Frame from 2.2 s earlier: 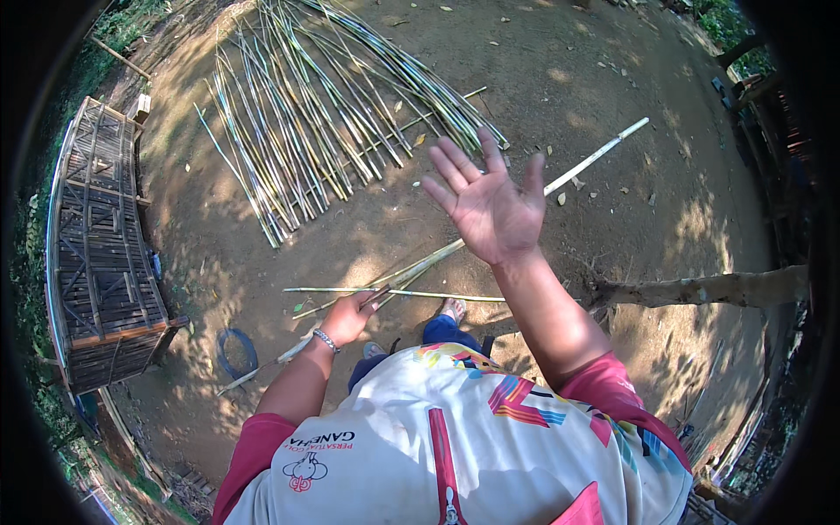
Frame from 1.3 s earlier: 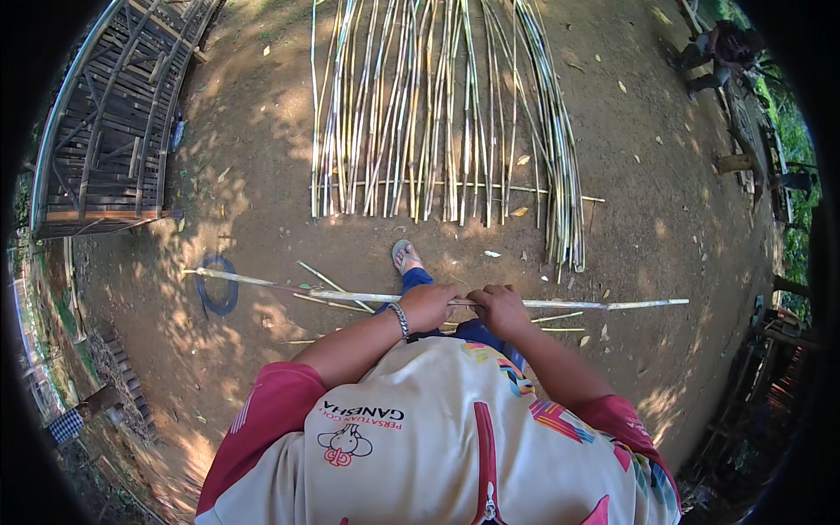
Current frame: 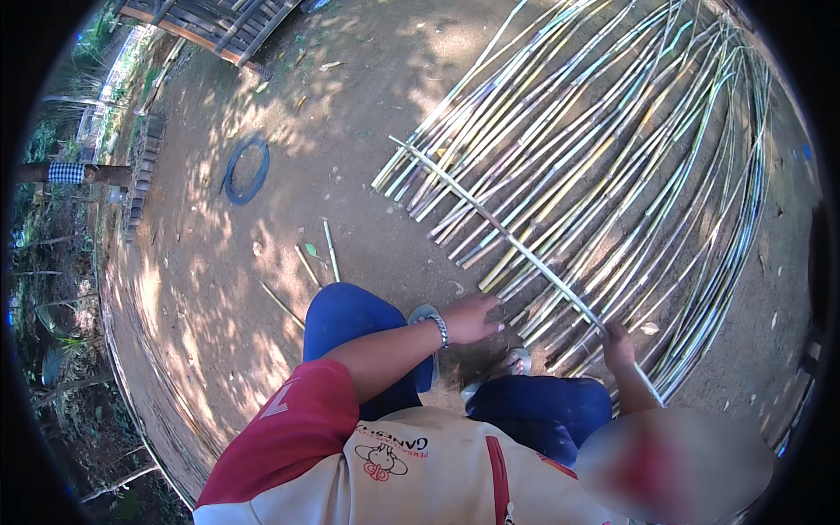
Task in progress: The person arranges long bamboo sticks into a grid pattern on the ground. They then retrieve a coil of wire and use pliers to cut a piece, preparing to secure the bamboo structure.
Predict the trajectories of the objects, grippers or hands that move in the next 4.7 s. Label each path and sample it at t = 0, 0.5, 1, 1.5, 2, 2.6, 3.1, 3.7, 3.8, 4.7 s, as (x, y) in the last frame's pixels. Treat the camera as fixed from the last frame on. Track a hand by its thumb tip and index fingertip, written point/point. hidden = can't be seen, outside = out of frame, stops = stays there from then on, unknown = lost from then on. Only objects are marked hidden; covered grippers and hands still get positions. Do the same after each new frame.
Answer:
long pale bamboo stick: (538, 264) (512, 246) (522, 251) (515, 246) (519, 246) (520, 246) (544, 271) (552, 276) stops
left hand: (499, 330)/(496, 303) (495, 266)/(502, 230) (499, 266)/(504, 232) unknown
right hand: (602, 335)/(606, 327) (580, 314)/(581, 307) (584, 314)/(584, 302) (525, 267)/(524, 263) (516, 279)/(519, 266) (508, 286)/(514, 266) (504, 357)/(513, 330) (518, 330)/(529, 303) (523, 330)/(535, 305) (543, 338)/(559, 319)

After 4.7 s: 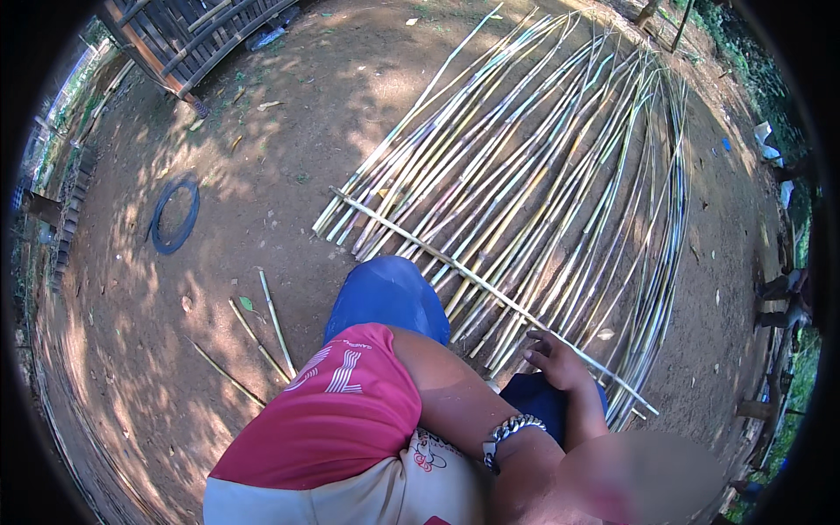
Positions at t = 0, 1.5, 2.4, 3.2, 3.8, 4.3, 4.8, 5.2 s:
left hand: outside (530, 488)/(565, 479) (403, 367)/(406, 336) (392, 377)/(393, 351) (381, 417)/(376, 393) (379, 452)/(370, 440) (382, 470)/(372, 466) (377, 482)/(366, 479)
right hand: (525, 355)/(533, 336) (528, 347)/(534, 330) (513, 336)/(516, 315) (505, 328)/(506, 305) (486, 322)/(484, 304) (474, 320)/(470, 304) (457, 320)/(453, 306) (438, 321)/(433, 304)

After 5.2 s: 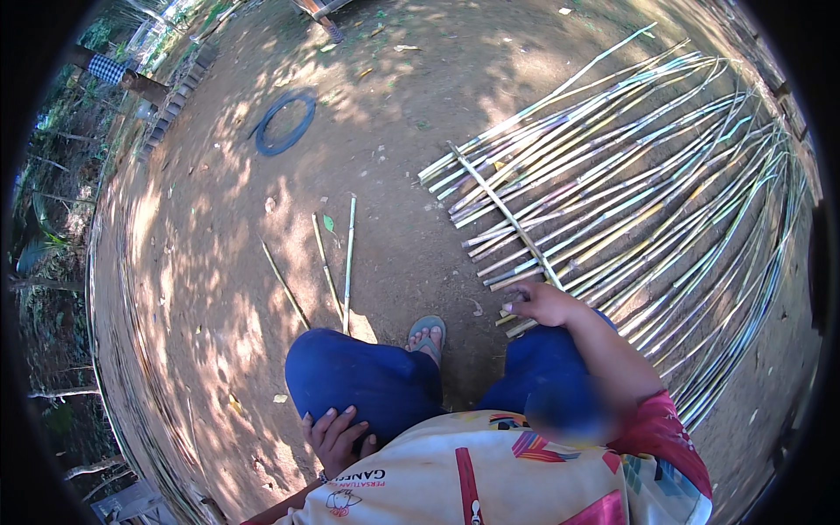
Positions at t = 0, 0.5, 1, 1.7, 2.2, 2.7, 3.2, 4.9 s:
coil of dark wire: (285, 122) (285, 122) (285, 122) (285, 122) (285, 122) (285, 122) (285, 122) (203, 84)
left hand: (372, 436)/(363, 429) (370, 440)/(360, 432) (371, 430)/(363, 417) (281, 443)/(294, 444) (224, 381)/(241, 396) (173, 277)/(182, 293) (182, 157)/(191, 159) (113, 53)/(125, 47)
right hand: (506, 310)/(509, 292) (499, 306)/(500, 287) (505, 328)/(513, 313) (530, 437)/(540, 405) (297, 195)/(327, 184) (340, 112)/(359, 108) (268, 121)/(282, 119) (143, 76)/(156, 75)

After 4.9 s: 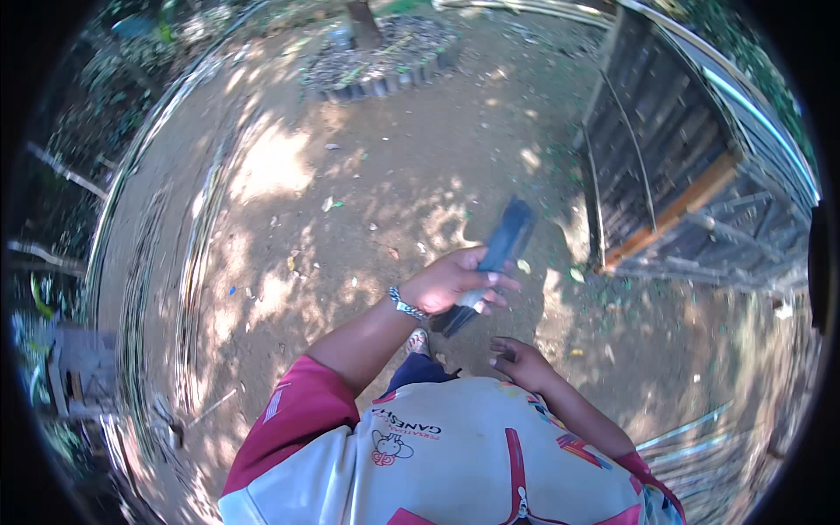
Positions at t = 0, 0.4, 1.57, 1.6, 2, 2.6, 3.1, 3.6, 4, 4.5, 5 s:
coil of dark wire: (488, 266) (439, 184) (411, 271) (403, 278) (312, 297) (391, 408) (429, 466) (428, 438) (441, 451) (408, 439) (359, 451)
left hand: (495, 277)/(510, 265) (365, 229)/(376, 195) (297, 303)/(301, 280) (293, 310)/(296, 289) (240, 351)/(231, 335) (371, 475)/(358, 472) outside (430, 516)/(422, 512) (429, 505)/(415, 498) outside/(427, 520) outside
right hand: (492, 363)/(496, 343) (422, 314)/(412, 303) (401, 348)/(402, 349) (396, 351)/(399, 352) (338, 336)/(332, 333) (438, 266)/(428, 266) (425, 342)/(414, 336) (374, 475)/(340, 467) (252, 406)/(226, 377) (451, 456)/(424, 449) (395, 416)/(374, 399)

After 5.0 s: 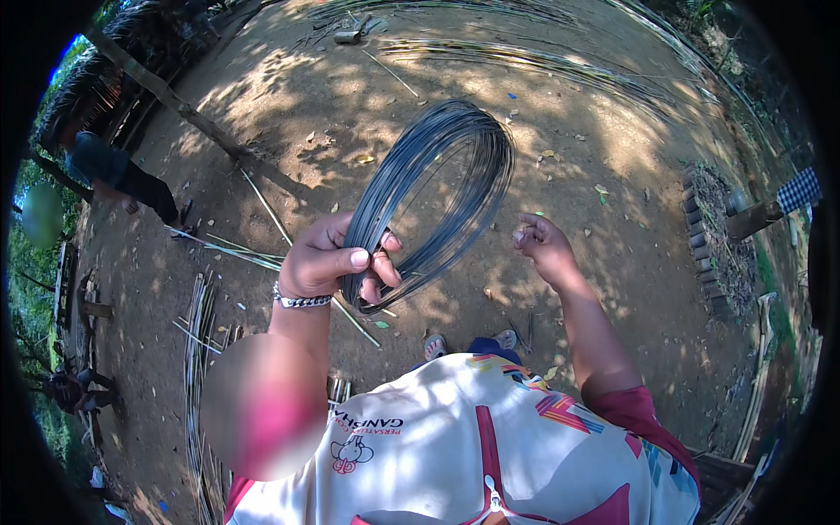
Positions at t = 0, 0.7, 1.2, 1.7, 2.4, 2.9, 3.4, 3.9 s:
coil of dark wire: (428, 205) (438, 210) (421, 216) (345, 195) (393, 233) (415, 245) (413, 271) (346, 247)
left hand: (360, 257)/(389, 242) (377, 260)/(403, 248) (422, 230)/(432, 217) (323, 176)/(335, 167) (353, 236)/(374, 220) (398, 266)/(419, 257) (420, 265)/(432, 256) (331, 230)/(344, 225)
right hand: (516, 236)/(520, 219) (481, 223)/(471, 215) (440, 209)/(435, 212) (548, 297)/(546, 302) (572, 302)/(586, 290) (612, 180)/(625, 157) (454, 210)/(448, 180) (573, 214)/(563, 194)

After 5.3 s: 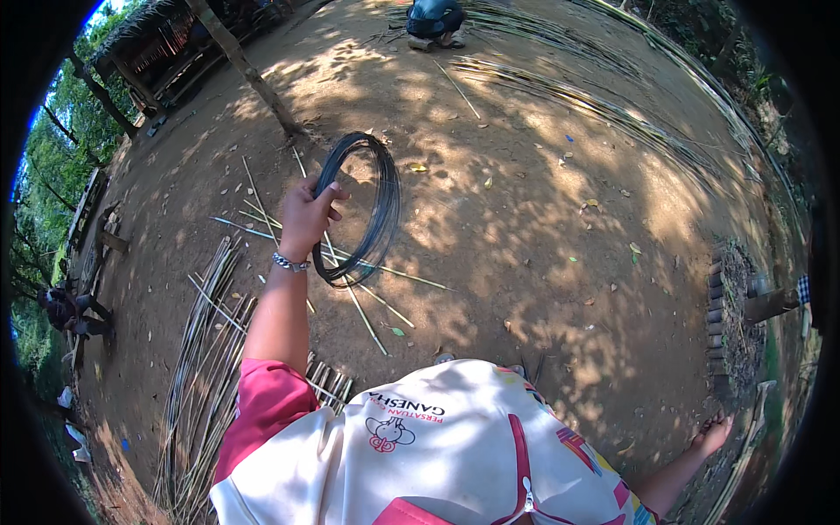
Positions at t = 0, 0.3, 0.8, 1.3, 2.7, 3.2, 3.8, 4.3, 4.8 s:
coil of dark wire: (356, 210) (366, 215) (430, 212) (496, 249) (441, 328) (452, 340) (470, 302) (435, 255) (387, 318)
metal pliers with dark handles: (537, 374) (537, 374) (537, 374) (537, 374) (533, 373) (533, 373) (554, 317) (499, 304) (438, 344)
left hand: (337, 183)/(338, 185) (349, 184)/(349, 183) (410, 182)/(406, 175) (494, 245)/(491, 230) (445, 326)/(431, 323) (448, 329)/(446, 330) (452, 303)/(453, 306) (438, 278)/(440, 280) (398, 326)/(402, 325)
right hand: (727, 417)/(730, 411) (718, 423)/(719, 417) (638, 383)/(636, 382) (619, 327)/(636, 315) (535, 371)/(526, 386) (538, 372)/(532, 385) (545, 336)/(543, 328) (516, 335)/(505, 315) (500, 348)/(474, 321)

